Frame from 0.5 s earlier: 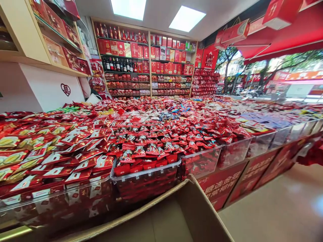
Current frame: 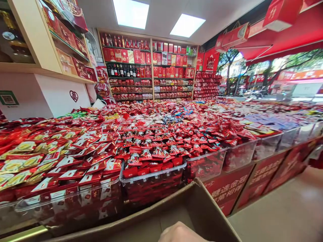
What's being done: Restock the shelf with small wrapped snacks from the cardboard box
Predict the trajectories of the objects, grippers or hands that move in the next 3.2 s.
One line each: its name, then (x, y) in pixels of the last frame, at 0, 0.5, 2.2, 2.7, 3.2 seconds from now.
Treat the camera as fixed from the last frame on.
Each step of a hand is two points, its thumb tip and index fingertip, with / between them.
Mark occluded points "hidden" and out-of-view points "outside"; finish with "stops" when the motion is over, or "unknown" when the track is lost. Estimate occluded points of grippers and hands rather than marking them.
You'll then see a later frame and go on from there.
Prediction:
red wrapped snack: hidden outside (156, 141) hidden hidden

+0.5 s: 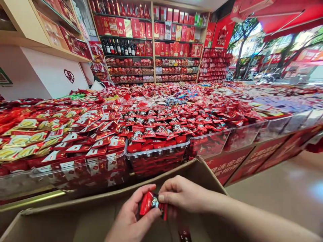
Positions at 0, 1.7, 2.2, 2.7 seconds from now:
red wrapped snack: (153, 204) (158, 119) hidden hidden
right hand: (157, 204)/(160, 209) (161, 122)/(161, 125) (166, 124)/(159, 124) (137, 219)/(142, 198)

